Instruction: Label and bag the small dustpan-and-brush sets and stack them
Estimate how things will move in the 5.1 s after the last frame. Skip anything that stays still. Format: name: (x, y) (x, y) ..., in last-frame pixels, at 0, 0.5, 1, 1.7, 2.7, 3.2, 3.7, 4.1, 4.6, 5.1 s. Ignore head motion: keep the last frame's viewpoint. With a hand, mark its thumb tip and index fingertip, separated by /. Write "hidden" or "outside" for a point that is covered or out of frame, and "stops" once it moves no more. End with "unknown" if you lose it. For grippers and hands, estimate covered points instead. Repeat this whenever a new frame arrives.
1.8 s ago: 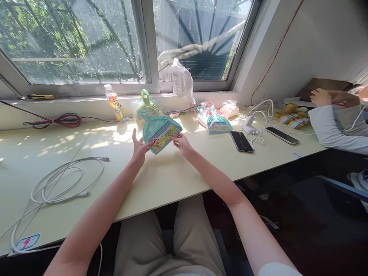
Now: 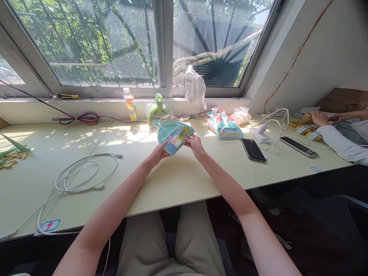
bagged teal dustpan-and-brush set: (175, 135) (174, 135) (170, 145) (165, 149) (162, 151) (165, 149) (173, 141) (175, 139) (175, 134) (177, 134)
left hand: (168, 140)/(172, 140) (162, 137)/(144, 128) (171, 146)/(171, 141) (168, 147)/(170, 142) (165, 148)/(168, 140) (169, 148)/(174, 145) (167, 149)/(170, 142) (168, 151)/(174, 148) (161, 138)/(145, 129) (177, 147)/(177, 142)
right hand: (182, 137)/(185, 135) (181, 137)/(185, 134) (175, 144)/(177, 139) (173, 147)/(174, 142) (169, 148)/(171, 143) (173, 147)/(174, 142) (179, 141)/(182, 138) (183, 140)/(185, 136) (184, 134)/(187, 132) (186, 136)/(189, 133)

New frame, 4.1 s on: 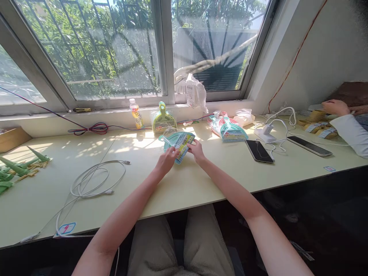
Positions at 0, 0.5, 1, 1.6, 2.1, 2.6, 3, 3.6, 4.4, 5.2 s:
bagged teal dustpan-and-brush set: (179, 143) (179, 139) (181, 139) (186, 134) (180, 134) (175, 134) (179, 135) (177, 136) (178, 137) (166, 139)
left hand: (173, 155)/(178, 153) (166, 143)/(151, 135) (181, 151)/(181, 147) (176, 144)/(182, 144) (177, 147)/(171, 139) (171, 145)/(166, 137) (173, 143)/(176, 141) (176, 148)/(174, 145) (176, 148)/(174, 144) (163, 146)/(162, 142)
right hand: (187, 144)/(188, 140) (187, 139)/(190, 136) (189, 140)/(192, 137) (195, 142)/(199, 138) (187, 140)/(194, 135) (180, 141)/(185, 138) (184, 143)/(188, 139) (183, 144)/(187, 140) (186, 142)/(187, 140) (188, 148)/(184, 148)

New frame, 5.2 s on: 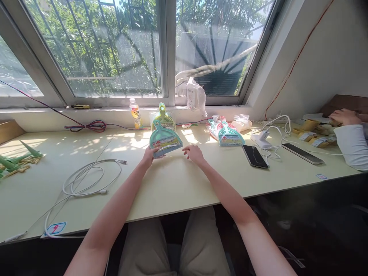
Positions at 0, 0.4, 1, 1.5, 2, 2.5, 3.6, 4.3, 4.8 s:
bagged teal dustpan-and-brush set: (164, 140) (165, 143) (170, 142) (170, 141) (175, 141) (174, 143) (236, 134) (231, 133) (231, 135)
left hand: (161, 148)/(159, 143) (159, 149)/(160, 146) (166, 150)/(168, 149) (166, 151)/(167, 147) (166, 146)/(160, 136) (167, 152)/(157, 142) (171, 151)/(172, 152) (172, 152)/(174, 155) (172, 152)/(174, 155)
right hand: (185, 150)/(182, 150) (182, 147)/(178, 147) (186, 142)/(182, 138) (183, 143)/(182, 139) (185, 143)/(185, 141) (185, 142)/(183, 142) (243, 143)/(249, 140) (241, 139)/(245, 136) (242, 138)/(247, 133)

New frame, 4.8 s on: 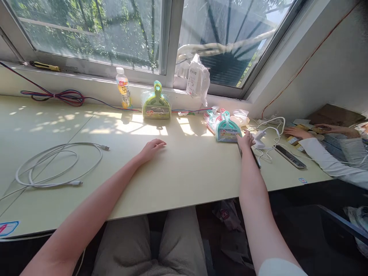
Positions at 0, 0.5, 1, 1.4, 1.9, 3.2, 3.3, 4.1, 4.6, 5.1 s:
lime green dustpan: (157, 107) (157, 107) (155, 108) (154, 112) (157, 142) (161, 136) stops
lime green hand brush with gray bristles: (157, 104) (157, 104) (156, 107) (155, 110) (157, 140) (161, 134) stops
colorful paper label: (157, 111) (157, 111) (155, 113) (153, 117) (158, 149) (163, 144) stops
clear plastic bag: (157, 105) (157, 105) (155, 108) (154, 112) (157, 142) (160, 136) stops
left hand: (164, 143)/(166, 146) (154, 139)/(158, 141) (142, 132)/(146, 134) (142, 132)/(147, 133) (147, 129)/(151, 134) (147, 134)/(153, 133) (149, 136)/(153, 133) (148, 133)/(154, 133) (148, 132)/(155, 132) (145, 129)/(153, 132)
right hand: (238, 135)/(244, 130) (179, 123)/(181, 118) (167, 114)/(170, 113) (169, 117)/(168, 117) (174, 138)/(178, 136) (168, 142)/(172, 140) (168, 142)/(173, 140) (168, 143)/(170, 140) stops

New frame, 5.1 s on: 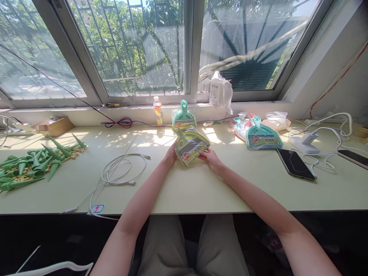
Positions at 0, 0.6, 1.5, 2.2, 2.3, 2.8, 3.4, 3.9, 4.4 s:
lime green dustpan: (191, 146) (190, 146) (190, 158) (211, 135) (207, 136) (187, 142) (186, 143) (194, 155) (182, 147)
lime green hand brush with gray bristles: (191, 144) (190, 144) (191, 158) (211, 133) (207, 135) (187, 142) (186, 144) (199, 156) (222, 159)
colorful paper label: (194, 153) (193, 153) (199, 159) (216, 139) (213, 141) (221, 144) (226, 144) (232, 143) hidden
clear plastic bag: (191, 146) (189, 146) (180, 159) (143, 140) (144, 138) (149, 141) stops
left hand: (177, 140)/(184, 142) (174, 139)/(179, 142) (178, 146)/(178, 146) (153, 140)/(136, 137) (154, 137)/(133, 135) (178, 138)/(176, 134) (178, 140)/(177, 135) (192, 145)/(194, 138) (169, 139)/(173, 142)
right hand: (197, 151)/(199, 149) (197, 150)/(199, 148) (200, 155)/(198, 150) (220, 137)/(222, 134) (216, 138)/(217, 136) (220, 142)/(220, 140) (213, 139)/(212, 132) (200, 146)/(204, 148) (214, 150)/(218, 152)

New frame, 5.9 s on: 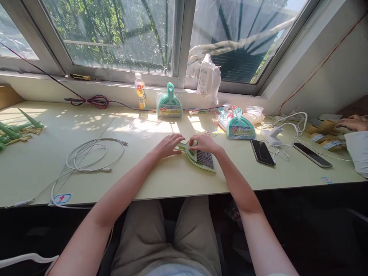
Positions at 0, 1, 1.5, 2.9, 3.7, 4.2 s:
lime green dustpan: (200, 158) (200, 153) (182, 138) (173, 126) (176, 130) (173, 129)
lime green hand brush with gray bristles: (200, 156) (201, 154) (185, 141) (174, 126) (176, 129) (173, 130)
colorful paper label: hidden hidden hidden (181, 129) (183, 134) (189, 132)
left hand: (181, 151)/(185, 141) (178, 149)/(184, 149) (184, 138)/(182, 128) (176, 138)/(171, 125) (177, 139)/(173, 127) (176, 137)/(169, 125)
right hand: (190, 149)/(191, 146) (190, 151)/(192, 149) (185, 130)/(185, 130) (177, 143)/(173, 142) (183, 139)/(186, 133) (187, 137)/(187, 136)

